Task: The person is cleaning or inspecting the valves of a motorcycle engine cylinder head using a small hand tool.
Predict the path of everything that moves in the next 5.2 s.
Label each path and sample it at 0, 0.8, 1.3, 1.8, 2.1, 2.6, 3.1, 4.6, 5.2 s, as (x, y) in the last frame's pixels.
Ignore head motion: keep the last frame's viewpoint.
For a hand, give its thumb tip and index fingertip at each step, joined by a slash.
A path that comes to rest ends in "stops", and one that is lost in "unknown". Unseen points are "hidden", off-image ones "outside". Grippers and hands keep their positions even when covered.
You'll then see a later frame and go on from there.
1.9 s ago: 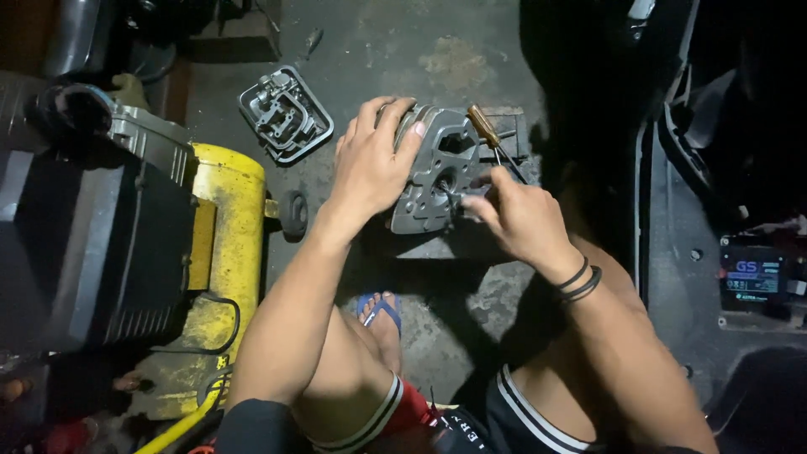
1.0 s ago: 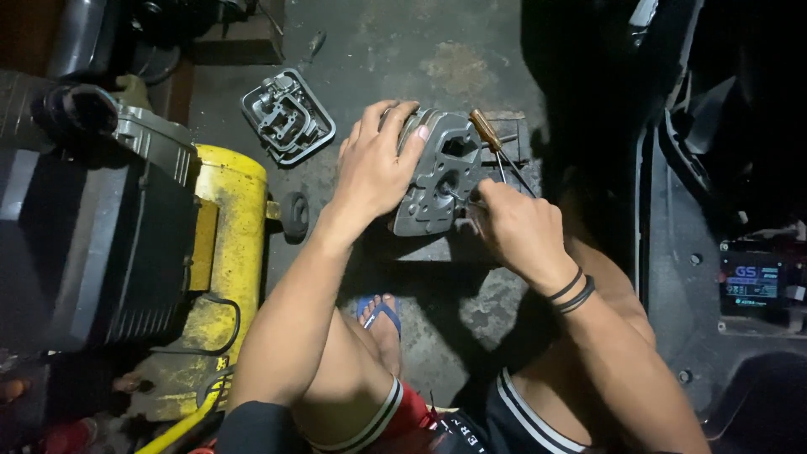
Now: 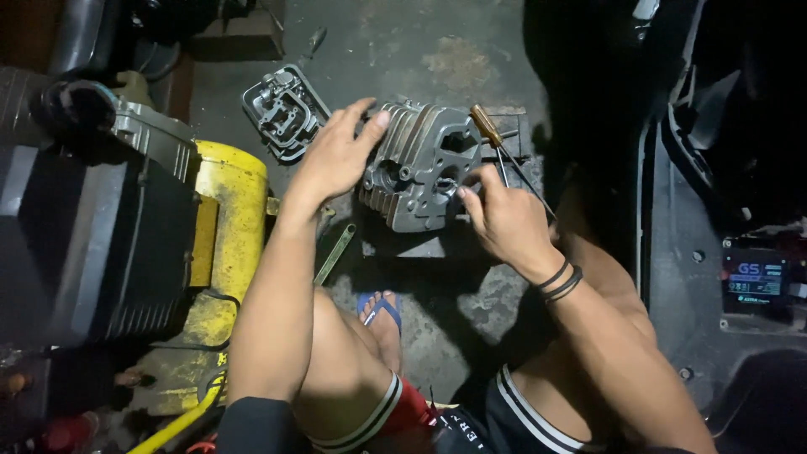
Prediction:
small thin metal scraping tool: (456, 188) (451, 191) (447, 197) (457, 179) (452, 180) (450, 187) (447, 197) (476, 183) (497, 186)
left hand: (385, 116)/(373, 105) (391, 125)/(377, 109) (392, 126)/(376, 110) (391, 127)/(376, 110) (391, 126)/(375, 110) (391, 126)/(376, 107) (393, 127)/(379, 106) (394, 127)/(372, 87) (469, 190)/(475, 161)
right hand: (466, 195)/(473, 180) (456, 201)/(472, 199) (454, 205)/(465, 214) (467, 175)/(471, 203) (468, 172)/(469, 184) (464, 184)/(464, 183) (452, 201)/(467, 208) (490, 188)/(497, 173) (498, 190)/(500, 180)

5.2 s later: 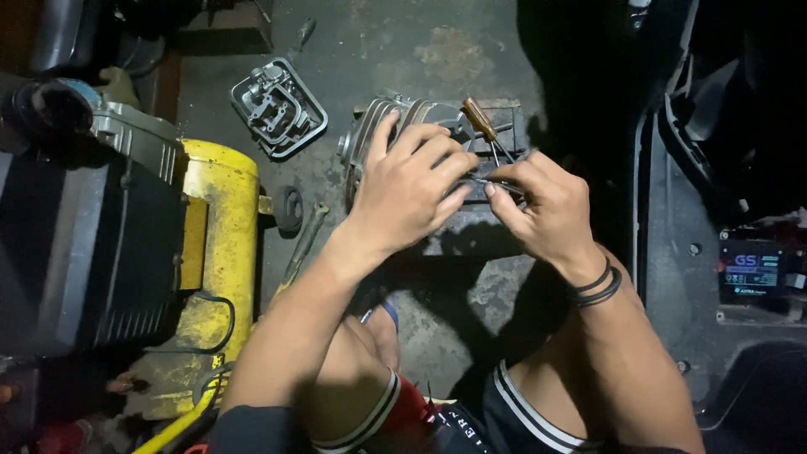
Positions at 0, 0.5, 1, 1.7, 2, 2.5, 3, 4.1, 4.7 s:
gray finned cylinder head: (410, 151) (413, 151) (416, 164) stops
small thin metal scraping tool: (492, 183) (494, 183) (488, 163) (467, 142) stops
left hand: (464, 187)/(470, 158) (460, 181)/(460, 163) (445, 173)/(440, 113) (419, 165)/(394, 96) stops
right hand: (493, 187)/(495, 176) (497, 189)/(497, 175) (513, 170)/(509, 155) (483, 149)/(482, 135) (495, 154)/(498, 148) (487, 161)/(496, 155) (493, 163)/(498, 149) (484, 157)/(489, 152) (481, 160)/(491, 156)

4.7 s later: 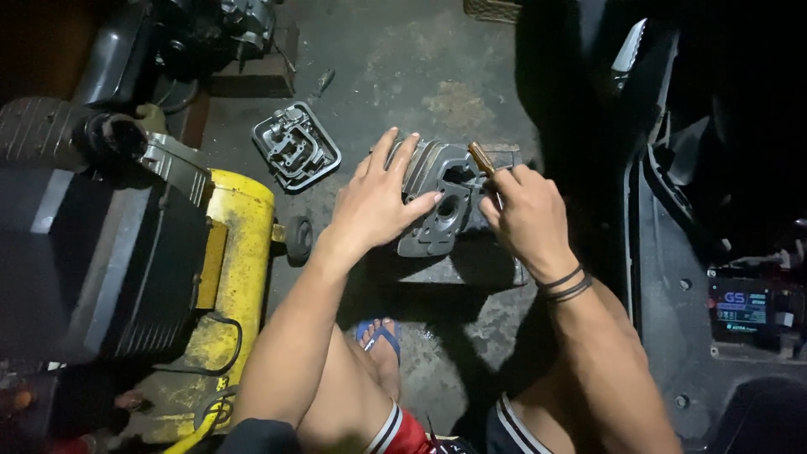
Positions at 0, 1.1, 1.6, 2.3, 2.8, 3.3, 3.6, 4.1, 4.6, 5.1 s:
right hand: (487, 195)/(496, 192) (492, 188)/(501, 187) (497, 184)/(508, 186) (499, 180)/(499, 177) (486, 192)/(491, 185) (496, 186)/(499, 183) (502, 184)/(507, 179) (476, 191)/(480, 185) (470, 190)/(467, 177) (478, 189)/(477, 177)

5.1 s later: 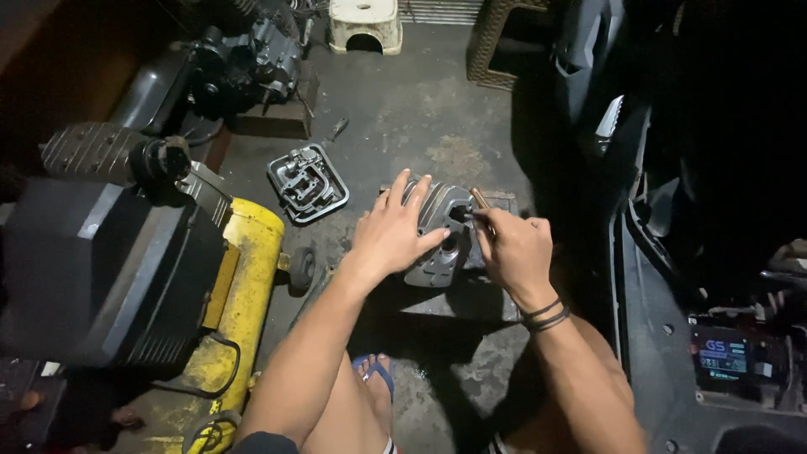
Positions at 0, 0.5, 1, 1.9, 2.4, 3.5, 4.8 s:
small thin metal scraping tool: (473, 217) (473, 215) (473, 217) (474, 220) (499, 234) (526, 220) (515, 225)
left hand: (441, 232)/(424, 180) (441, 232)/(423, 180) (442, 233)/(423, 180) (440, 235)/(423, 181) (439, 248)/(425, 181) (414, 219)/(405, 181) (415, 218)/(400, 188)
right hand: (480, 228)/(479, 218) (483, 223)/(491, 222) (483, 230)/(488, 230) (478, 239)/(491, 234) (518, 234)/(522, 230) (545, 231)/(543, 220) (529, 234)/(528, 221)

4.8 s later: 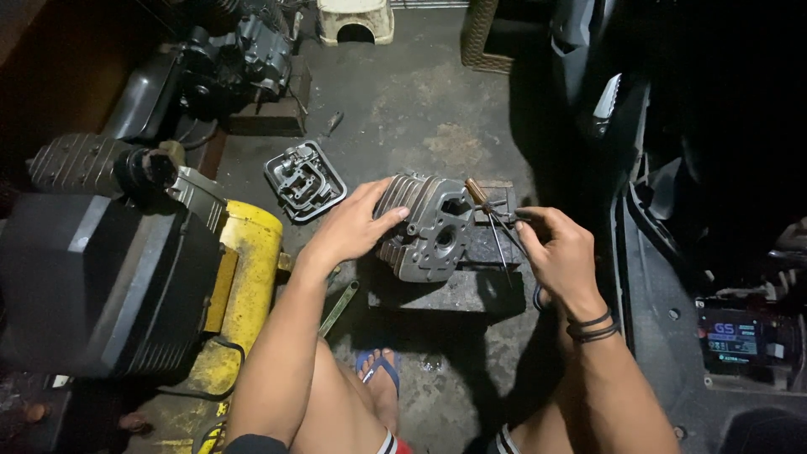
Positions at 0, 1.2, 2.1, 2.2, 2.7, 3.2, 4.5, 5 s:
left hand: (404, 214)/(390, 184) (404, 212)/(390, 182) (407, 211)/(391, 181) (407, 211)/(391, 182) (388, 205)/(372, 173) (388, 210)/(374, 183) (377, 202)/(354, 170) (389, 204)/(359, 171)

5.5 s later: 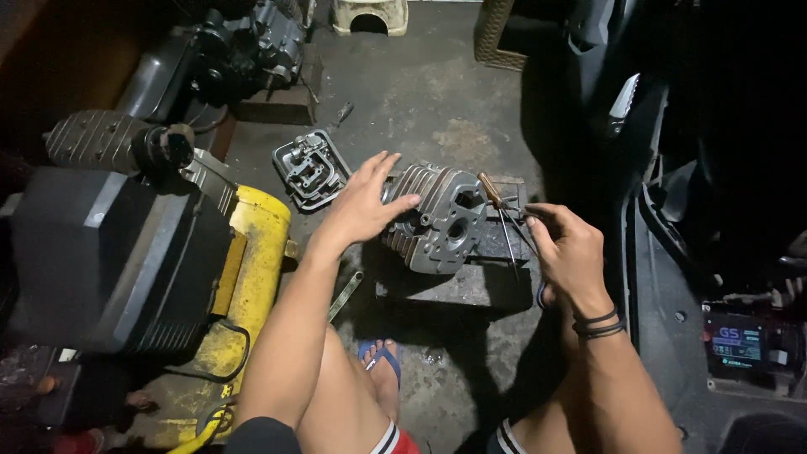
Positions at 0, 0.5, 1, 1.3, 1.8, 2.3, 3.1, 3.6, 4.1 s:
small thin metal scraping tool: (518, 209) (518, 210) (523, 208) (523, 207) (521, 206) (523, 207) (480, 243) (470, 238) (472, 233)
left hand: (418, 198)/(395, 157) (426, 186)/(406, 149) (408, 183)/(388, 160) (382, 155)/(365, 141) (315, 146)/(397, 127) (285, 226)/(403, 181) (438, 230)/(433, 170) (423, 207)/(415, 162) (422, 207)/(415, 163)
right hand: (532, 222)/(529, 209) (534, 222)/(530, 207) (533, 222)/(532, 205) (537, 220)/(534, 204) (536, 219)/(533, 204) (538, 220)/(536, 204) (505, 251)/(502, 242) (490, 250)/(484, 234) (489, 239)/(482, 224)

